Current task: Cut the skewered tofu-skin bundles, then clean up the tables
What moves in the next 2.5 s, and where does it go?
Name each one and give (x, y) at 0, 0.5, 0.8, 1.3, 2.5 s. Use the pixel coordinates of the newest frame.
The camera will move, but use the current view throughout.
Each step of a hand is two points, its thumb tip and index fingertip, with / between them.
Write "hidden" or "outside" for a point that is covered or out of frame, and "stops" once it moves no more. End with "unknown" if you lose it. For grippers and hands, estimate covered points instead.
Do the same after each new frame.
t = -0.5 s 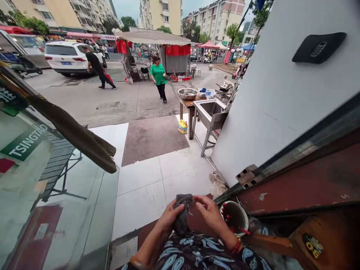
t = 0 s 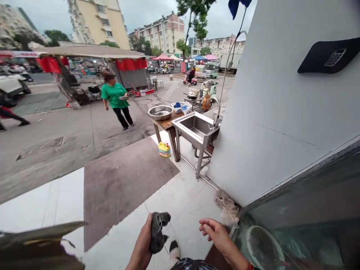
gray cleaning cloth: (159, 230) (170, 156) (172, 131) (180, 111) (199, 108)
left hand: (157, 211)/(162, 217) (170, 154)/(171, 153) (173, 126)/(173, 130) (182, 107)/(182, 111) (202, 106)/(201, 108)
right hand: (203, 223)/(200, 222) (206, 159)/(205, 162) (203, 123)/(202, 125) (204, 116)/(205, 116) (203, 118)/(203, 120)

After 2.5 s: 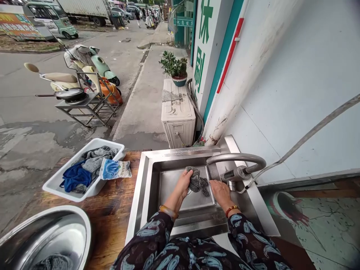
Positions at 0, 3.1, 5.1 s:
gray cleaning cloth: (194, 179) hidden (204, 185)
right hand: (213, 184)/(210, 182) (193, 178)/(191, 166) (205, 178)/(205, 175)

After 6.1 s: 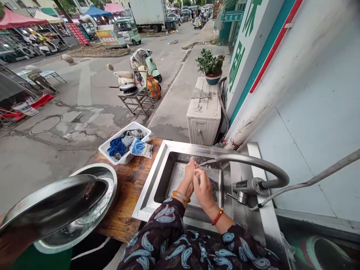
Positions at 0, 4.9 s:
left hand: (198, 157)/(199, 164) (196, 183)/(197, 169)

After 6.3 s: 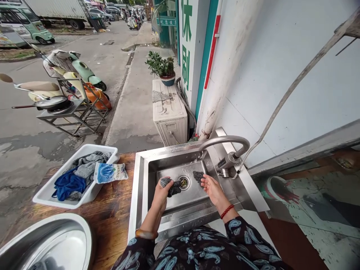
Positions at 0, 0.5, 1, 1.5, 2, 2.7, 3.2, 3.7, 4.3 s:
gray cleaning cloth: (170, 186) (170, 186) (170, 185) (169, 184) (163, 191) (147, 211) (173, 208) (191, 177) (193, 182)
left hand: (174, 180)/(169, 178) (173, 180)/(168, 178) (173, 178)/(168, 177) (173, 178)/(168, 177) (167, 184)/(162, 184) (154, 213)/(147, 199) (166, 214)/(172, 195) (188, 175)/(188, 175) (193, 190)/(194, 182)
right hand: (206, 176)/(205, 176) (218, 173)/(213, 174) (218, 171)/(218, 175) (218, 172)/(219, 176) (216, 176)/(218, 182) unknown

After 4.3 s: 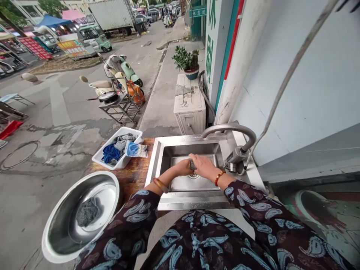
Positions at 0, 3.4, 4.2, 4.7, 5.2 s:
gray cleaning cloth: (192, 165) outside outside outside outside
left hand: (191, 172)/(194, 166) outside outside outside outside
right hand: (196, 168)/(190, 158) outside outside outside outside

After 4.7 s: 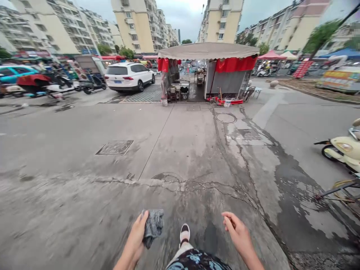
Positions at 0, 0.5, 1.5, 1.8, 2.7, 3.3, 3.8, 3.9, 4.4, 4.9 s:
gray cleaning cloth: (153, 227) (191, 141) (204, 106) (202, 100) (209, 87) (212, 83) (217, 82) stops
left hand: (152, 211)/(152, 212) (188, 136)/(190, 137) (203, 104)/(202, 105) (199, 99)/(198, 101) (209, 86)/(209, 87) (212, 82)/(212, 83) (216, 82)/(217, 83) stops
right hand: (226, 219)/(222, 217) (219, 152)/(218, 156) (205, 106)/(205, 107) (204, 97)/(203, 99) (208, 87)/(208, 88) (213, 82)/(212, 83) (218, 81)/(218, 82) (218, 81)/(217, 81) (219, 81)/(218, 81) (220, 82)/(220, 82)

